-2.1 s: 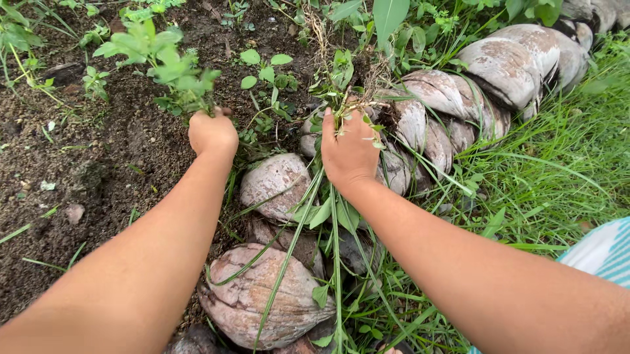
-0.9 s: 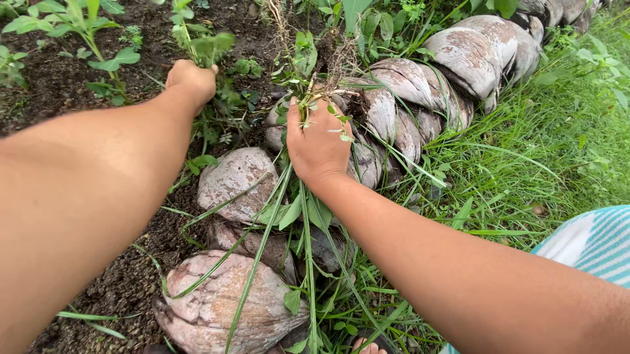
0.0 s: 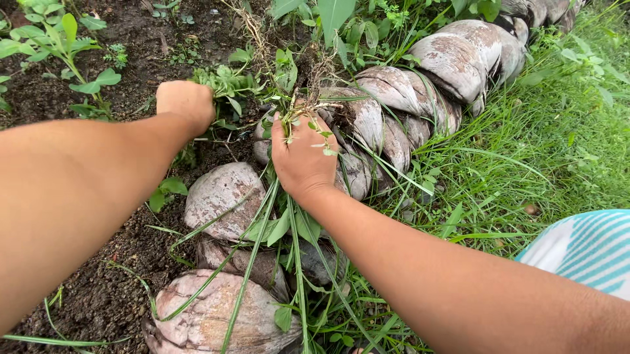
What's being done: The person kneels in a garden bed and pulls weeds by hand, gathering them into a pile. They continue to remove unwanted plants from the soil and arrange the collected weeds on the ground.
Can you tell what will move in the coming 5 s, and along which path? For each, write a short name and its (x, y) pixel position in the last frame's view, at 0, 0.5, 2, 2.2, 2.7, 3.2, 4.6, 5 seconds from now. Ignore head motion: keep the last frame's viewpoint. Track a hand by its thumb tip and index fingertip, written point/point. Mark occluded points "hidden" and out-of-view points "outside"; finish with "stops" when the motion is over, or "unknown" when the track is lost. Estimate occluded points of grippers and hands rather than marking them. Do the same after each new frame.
bundle of long weeds with roots: (291, 138) (294, 135) (282, 141) (278, 139) (281, 140) (283, 145) (273, 145) (274, 144)
handful of leafy green weeds: (219, 88) (235, 66) (118, 137) (44, 162) (210, 120) (108, 156) (125, 150) (197, 73)
left hand: (207, 105)/(205, 106) (237, 91)/(220, 80) (125, 142)/(124, 162) (69, 166)/(71, 190) (222, 158)/(202, 146) (100, 184)/(95, 191) (137, 170)/(136, 179) (235, 117)/(197, 105)
right hand: (277, 124)/(300, 132) (280, 118)/(300, 135) (264, 124)/(292, 132) (261, 124)/(284, 136) (267, 128)/(291, 127) (267, 127)/(287, 135) (259, 129)/(278, 135) (259, 131)/(278, 137)

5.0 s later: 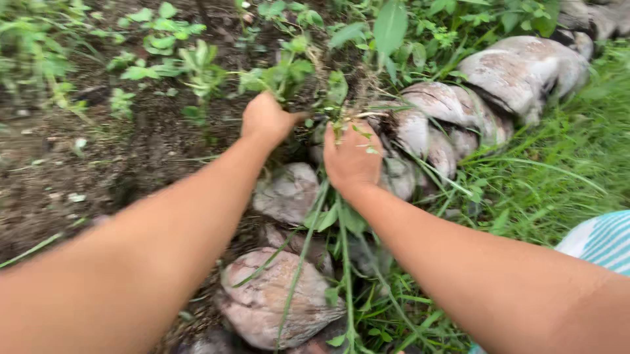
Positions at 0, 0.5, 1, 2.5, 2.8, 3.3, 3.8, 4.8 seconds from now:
bundle of long weeds with roots: (341, 141) (347, 135) (135, 245) hidden hidden hidden hidden outside
handful of leafy green weeds: (278, 81) (291, 92) (109, 192) hidden hidden hidden hidden hidden
left hand: (306, 118)/(274, 107) (286, 114)/(280, 112) (177, 161)/(164, 180) unknown
right hand: (329, 129)/(343, 135) (332, 124)/(343, 135) (188, 173)/(219, 177) unknown

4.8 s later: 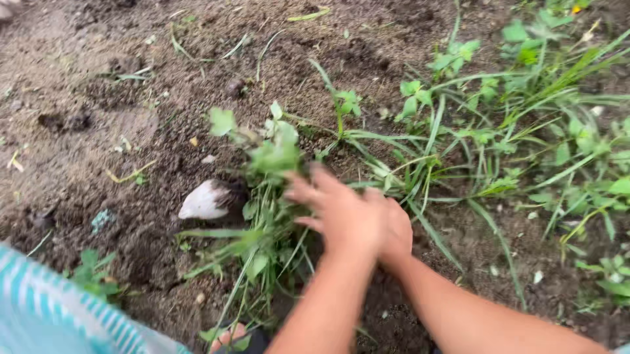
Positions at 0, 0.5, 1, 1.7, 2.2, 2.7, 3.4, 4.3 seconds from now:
bundle of long weeds with roots: (264, 202) (269, 223) stops
left hand: (372, 187)/(307, 166) (341, 211)/(338, 195) (350, 229)/(345, 210) (347, 214)/(342, 207) (343, 207)/(336, 205) (288, 205)/(278, 184) (298, 164)/(301, 159) (322, 148)/(318, 147)
right hand: (357, 216)/(367, 199) (361, 200)/(366, 195) (396, 192)/(396, 191) (423, 213)/(423, 216) (428, 211)/(426, 217) (363, 204)/(387, 193) (327, 206)/(341, 210) (388, 204)/(387, 209)

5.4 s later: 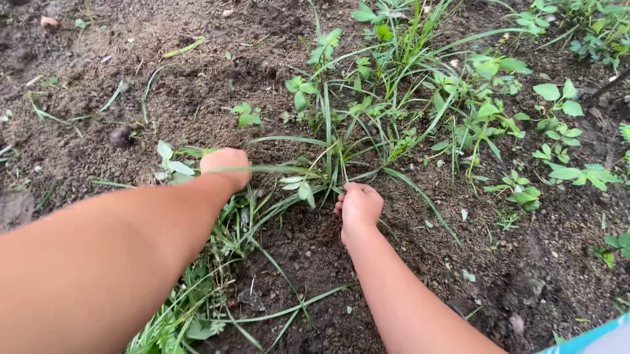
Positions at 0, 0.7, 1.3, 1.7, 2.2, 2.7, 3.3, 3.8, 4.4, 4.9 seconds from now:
tuft of long grass: (331, 165) (331, 165) (331, 165) (331, 165) (331, 165) (331, 165) (331, 165) (331, 165) (331, 165) (354, 154)
small broadleaf seedling: (245, 115) (249, 106) (245, 108) (287, 110) hidden hidden hidden hidden hidden hidden
small broadleaf seedling: (300, 91) (300, 91) (300, 91) (300, 91) (301, 89) (294, 136) hidden hidden hidden hidden
left hand: (247, 163)/(240, 167) (256, 125)/(233, 115) (248, 120)/(247, 119) (304, 153)/(287, 150) (325, 99)/(317, 111) (305, 152)/(305, 170) (301, 122)/(282, 117) (299, 129)/(289, 131) (300, 189)/(295, 190) (352, 169)/(331, 141)
right hand: (349, 184)/(348, 186) (347, 169)/(348, 171) (362, 177)/(368, 175) (365, 172)/(370, 172) (381, 168)/(382, 168) (377, 162)/(374, 167) (379, 163)/(376, 168) (384, 165)/(382, 168) (374, 171)/(377, 168) (366, 183)/(365, 183)

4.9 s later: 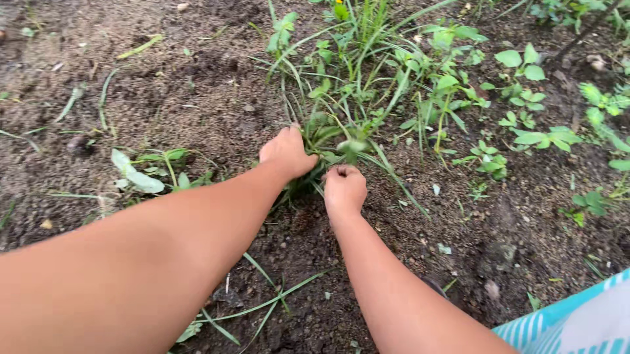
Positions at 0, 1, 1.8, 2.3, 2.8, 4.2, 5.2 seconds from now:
tuft of long grass: (320, 143) (286, 173) (283, 149) (285, 146) (264, 163) (214, 204) hidden
left hand: (318, 158)/(295, 132) (280, 176)/(277, 171) (320, 158)/(309, 136) (304, 163)/(300, 155) (305, 174)/(289, 176) (200, 207)/(167, 209) (286, 210)/(260, 192)
right hand: (333, 171)/(333, 171) (351, 169)/(351, 167) (348, 165)/(348, 167) (345, 166)/(345, 169) (347, 166)/(347, 168) (339, 167)/(338, 170) (352, 169)/(360, 166)

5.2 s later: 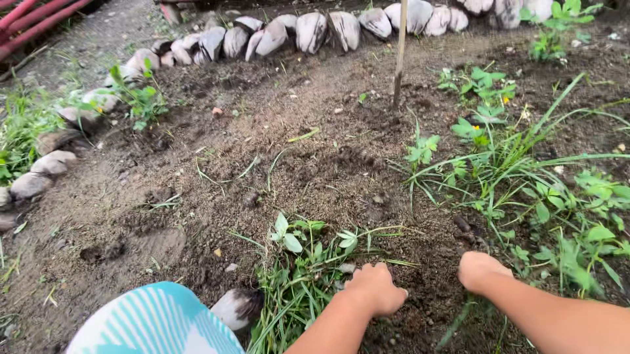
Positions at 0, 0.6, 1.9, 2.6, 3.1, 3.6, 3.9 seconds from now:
left hand: (408, 293)/(382, 269) (390, 241)/(367, 229) (372, 285)/(329, 221) (380, 284)/(333, 225) stops
right hand: (464, 270)/(473, 270) (418, 223)/(430, 236) (484, 255)/(490, 257) (428, 203)/(431, 203) (409, 175)/(413, 178) (417, 169)/(417, 178) (425, 177)/(422, 187)

